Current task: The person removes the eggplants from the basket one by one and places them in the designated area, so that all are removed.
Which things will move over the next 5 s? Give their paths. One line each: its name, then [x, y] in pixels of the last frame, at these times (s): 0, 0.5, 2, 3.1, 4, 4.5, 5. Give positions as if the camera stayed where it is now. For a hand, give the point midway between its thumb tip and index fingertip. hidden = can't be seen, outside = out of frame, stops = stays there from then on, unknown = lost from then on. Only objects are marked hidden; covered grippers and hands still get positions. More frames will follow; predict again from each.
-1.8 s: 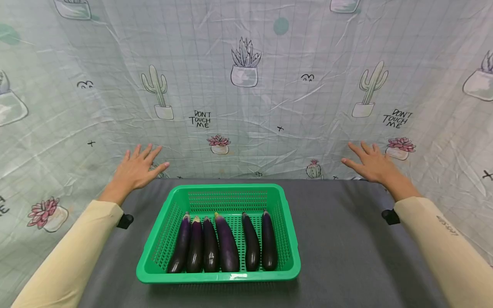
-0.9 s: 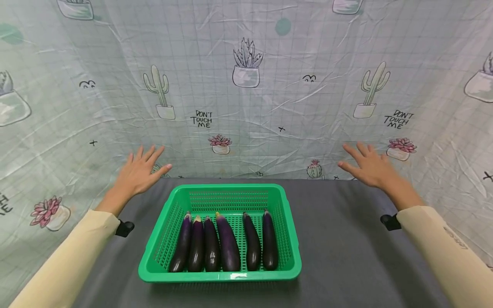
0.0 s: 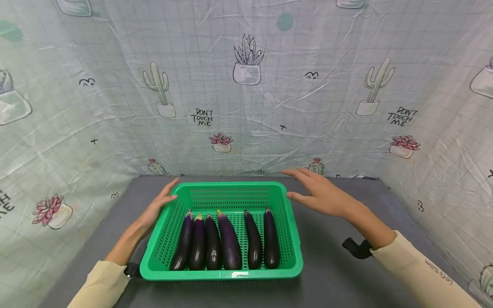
slender purple eggplant: [184, 242] [184, 242] [184, 242] [182, 240] [182, 231] [191, 213] [224, 195]
right hand: [283, 185] [235, 200] [178, 215] [174, 227] [172, 219] [181, 201] [212, 184]

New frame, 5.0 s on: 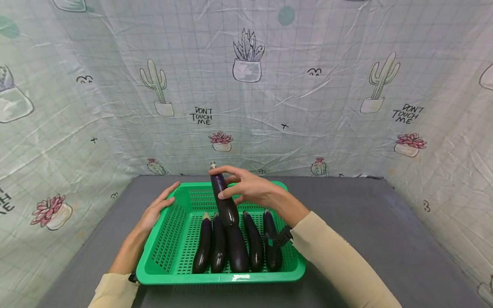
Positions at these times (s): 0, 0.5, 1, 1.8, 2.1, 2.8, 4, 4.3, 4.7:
slender purple eggplant: [223, 197] [266, 188] [295, 192] [313, 191] [315, 191] [317, 195] [312, 201] stops
right hand: [211, 185] [256, 172] [288, 175] [308, 180] [309, 181] [311, 186] [306, 193] stops

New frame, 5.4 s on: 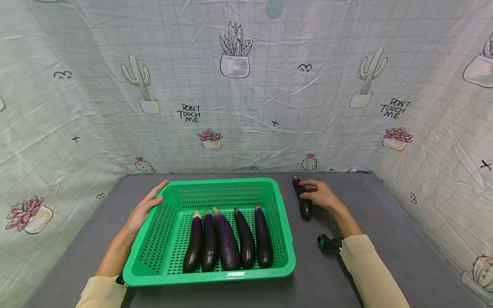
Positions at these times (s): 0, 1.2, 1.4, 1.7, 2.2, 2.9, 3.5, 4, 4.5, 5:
right hand: [299, 190] [298, 189] [298, 190] [299, 190] [299, 190] [302, 187] [304, 186] [302, 176] [269, 161] [217, 172]

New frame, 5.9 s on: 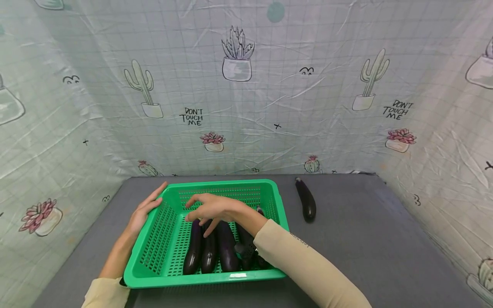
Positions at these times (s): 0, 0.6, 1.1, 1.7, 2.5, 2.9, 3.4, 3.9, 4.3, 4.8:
right hand: [182, 215] [180, 223] [174, 229] [174, 234] [175, 240] [176, 240] [174, 240] [175, 239] [173, 237] [171, 230]

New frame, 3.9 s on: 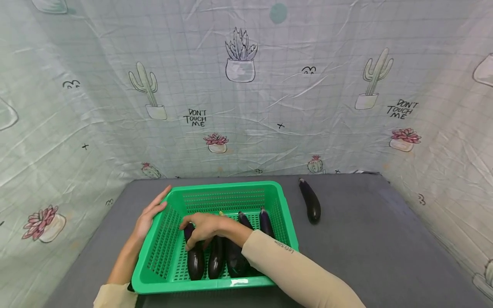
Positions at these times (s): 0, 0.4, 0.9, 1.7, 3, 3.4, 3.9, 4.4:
purple eggplant with pale green stem: [193, 249] [194, 247] [191, 241] [190, 229] [251, 196] [279, 193] [307, 192] [319, 188]
right hand: [180, 241] [178, 239] [176, 231] [175, 219] [241, 185] [272, 180] [300, 180] [314, 176]

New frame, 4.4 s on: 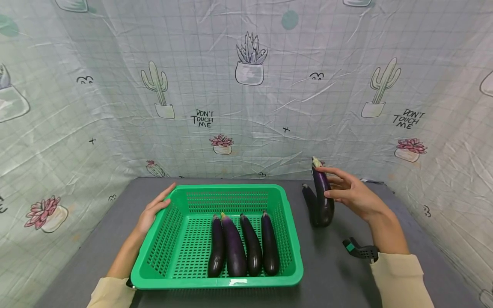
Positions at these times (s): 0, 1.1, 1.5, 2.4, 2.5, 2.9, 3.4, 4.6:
purple eggplant with pale green stem: [324, 192] [332, 194] [334, 196] [334, 200] [334, 200] [334, 200] [332, 204] [330, 204]
right hand: [319, 180] [327, 184] [328, 184] [327, 189] [327, 189] [327, 191] [325, 195] [325, 195]

